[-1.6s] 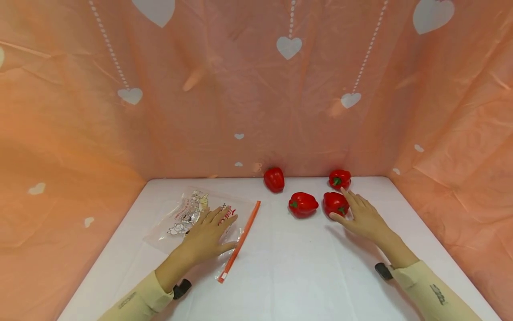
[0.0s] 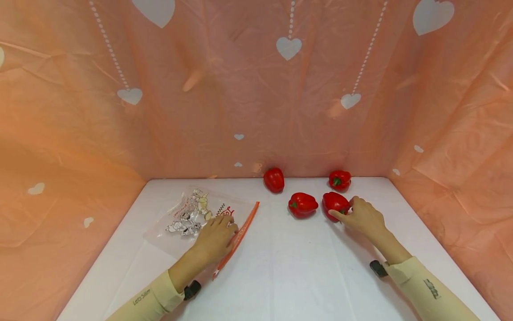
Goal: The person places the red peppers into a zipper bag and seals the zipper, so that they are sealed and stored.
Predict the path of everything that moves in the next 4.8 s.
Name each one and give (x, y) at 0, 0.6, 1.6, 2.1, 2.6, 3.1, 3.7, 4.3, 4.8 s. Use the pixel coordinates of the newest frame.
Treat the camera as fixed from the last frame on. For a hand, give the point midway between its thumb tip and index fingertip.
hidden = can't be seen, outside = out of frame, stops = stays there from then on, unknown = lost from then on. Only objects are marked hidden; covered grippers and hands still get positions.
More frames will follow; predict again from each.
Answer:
clear printed zipper bag with orange zip: (204, 228) (202, 225) (201, 219) (203, 217) (204, 216) stops
red bell pepper: (336, 205) (336, 200) (319, 193) (304, 194) (287, 200) (273, 204) (260, 209) (254, 210) (250, 211)
left hand: (232, 237) (227, 233) (229, 225) (230, 221) (232, 221) (232, 220) (232, 219) (230, 213) (229, 208)
right hand: (338, 214) (338, 206) (325, 199) (308, 200) (292, 204) (278, 208) (263, 213) (260, 214) (254, 213)

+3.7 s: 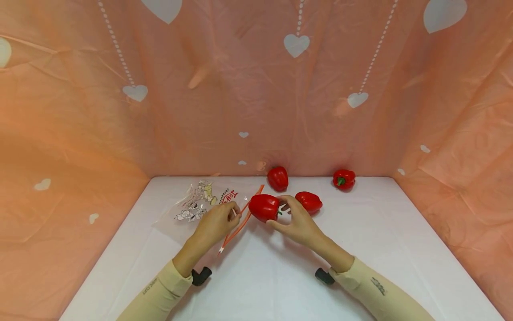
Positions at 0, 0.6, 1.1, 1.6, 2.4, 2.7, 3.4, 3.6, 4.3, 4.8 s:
red bell pepper: (265, 208) (259, 209) (254, 209) (250, 208) (243, 204) (242, 204) (239, 204) (237, 204) (231, 214) (231, 214)
left hand: (236, 217) (234, 211) (233, 207) (231, 202) stops
right hand: (268, 212) (264, 212) (259, 211) (256, 210) (247, 205) (246, 204) (242, 205) (242, 204) (252, 206) (269, 206)

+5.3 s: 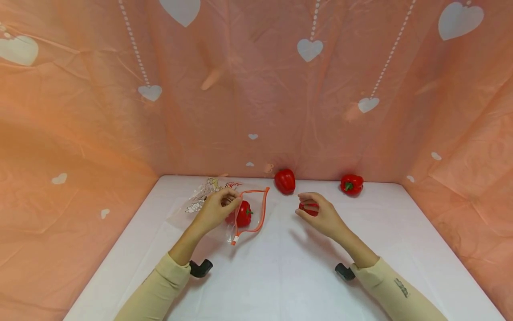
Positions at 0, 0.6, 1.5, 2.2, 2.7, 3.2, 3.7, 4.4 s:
red bell pepper: (312, 209) (312, 209) (312, 209) (311, 207) (311, 206) (307, 206) (296, 208) (283, 214)
right hand: (295, 205) (307, 200) (315, 206) (318, 211) (317, 212) (312, 210) (302, 213) (289, 219)

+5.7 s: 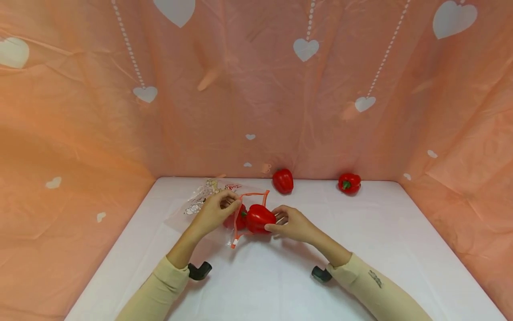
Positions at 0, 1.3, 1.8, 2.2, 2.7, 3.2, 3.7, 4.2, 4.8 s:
red bell pepper: (261, 219) (250, 215) (247, 214) (245, 210) (243, 206) (238, 210) (230, 221) stops
right hand: (266, 222) (255, 218) (252, 216) (250, 214) (248, 212) (244, 216) (242, 221) (253, 217) (265, 210)

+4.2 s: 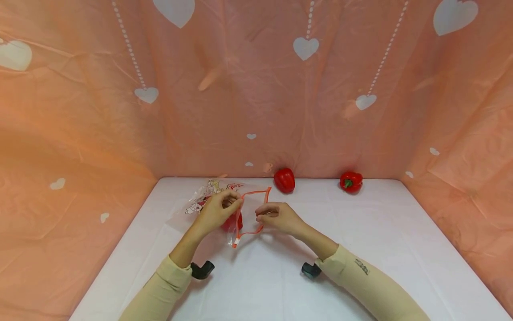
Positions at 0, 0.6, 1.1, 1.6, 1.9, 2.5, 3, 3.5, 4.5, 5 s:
right hand: (254, 216) (266, 209) (277, 199) (284, 191) (287, 187) (287, 184) (286, 185) (287, 184) (288, 186) (292, 185)

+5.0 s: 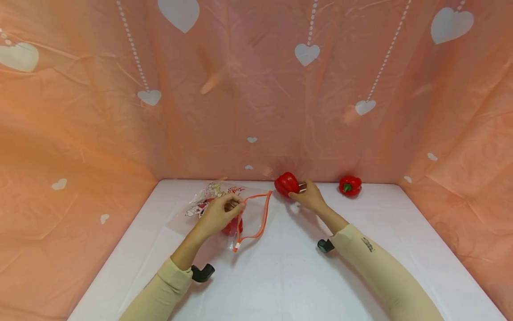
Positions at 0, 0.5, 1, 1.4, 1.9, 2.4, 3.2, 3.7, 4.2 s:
red bell pepper: (287, 185) (286, 190) (289, 195) (289, 202) (279, 211) (271, 211) (257, 212) (254, 209) (252, 207)
right hand: (291, 188) (290, 194) (295, 199) (294, 206) (285, 215) (277, 216) (263, 215) (259, 213) (257, 211)

